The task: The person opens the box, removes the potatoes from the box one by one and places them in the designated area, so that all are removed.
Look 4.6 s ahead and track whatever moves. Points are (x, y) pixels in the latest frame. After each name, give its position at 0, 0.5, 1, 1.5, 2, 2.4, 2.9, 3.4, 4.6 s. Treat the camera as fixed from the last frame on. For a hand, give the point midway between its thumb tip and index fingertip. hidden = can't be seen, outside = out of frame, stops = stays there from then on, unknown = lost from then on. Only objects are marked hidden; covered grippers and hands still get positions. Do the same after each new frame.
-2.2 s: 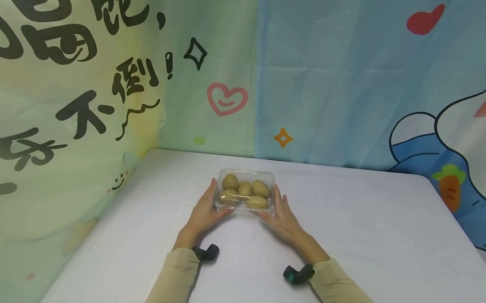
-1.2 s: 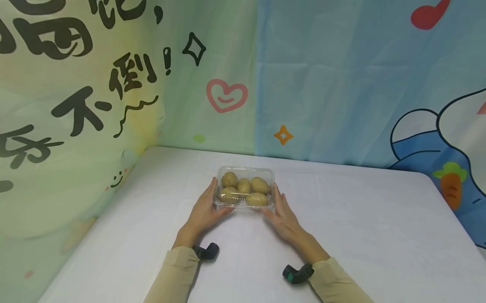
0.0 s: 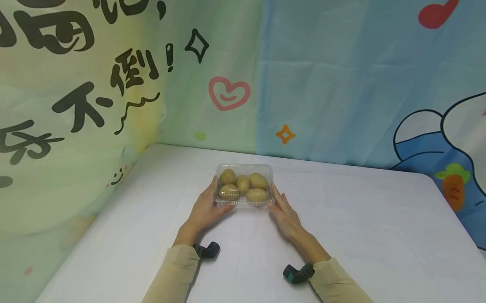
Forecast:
right hand: (276, 192) (276, 190) (270, 190) (272, 189) (276, 188) (276, 188) (273, 184) (268, 186) (263, 183)

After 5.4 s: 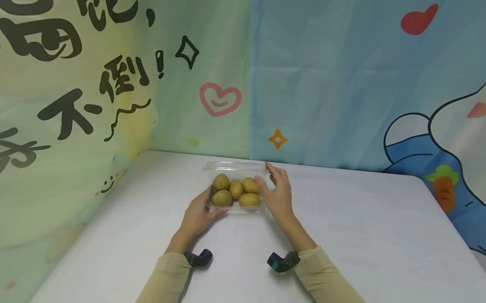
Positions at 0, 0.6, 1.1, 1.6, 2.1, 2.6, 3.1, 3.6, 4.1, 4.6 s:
right hand: (266, 169) (272, 166) (260, 174) (237, 187) (230, 194) stops

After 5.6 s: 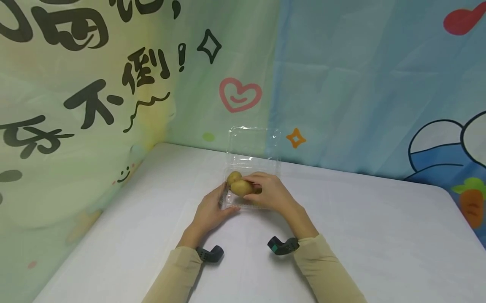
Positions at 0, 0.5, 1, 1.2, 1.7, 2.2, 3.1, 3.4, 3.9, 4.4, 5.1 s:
oval yellow potato: (241, 188) (261, 186) (282, 184) (290, 183) (304, 182) (311, 183) (312, 184) (311, 185) (310, 185) (309, 187) (305, 191)
right hand: (249, 187) (268, 186) (289, 184) (297, 183) (310, 182) (318, 182) (318, 184) (318, 184) (317, 184) (316, 185) (312, 188)

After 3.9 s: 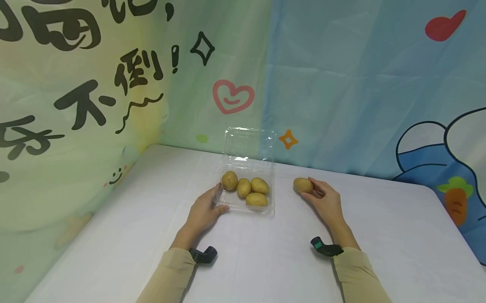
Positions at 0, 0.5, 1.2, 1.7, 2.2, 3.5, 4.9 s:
right hand: (309, 184) (308, 185) (305, 188) (308, 187) (308, 187) (307, 187) (246, 177)

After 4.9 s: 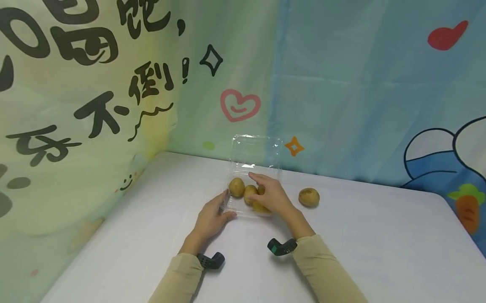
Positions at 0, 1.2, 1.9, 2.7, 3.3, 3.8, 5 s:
right hand: (253, 184) (242, 186) (242, 182) (241, 188) (239, 190) (240, 190) (249, 188)

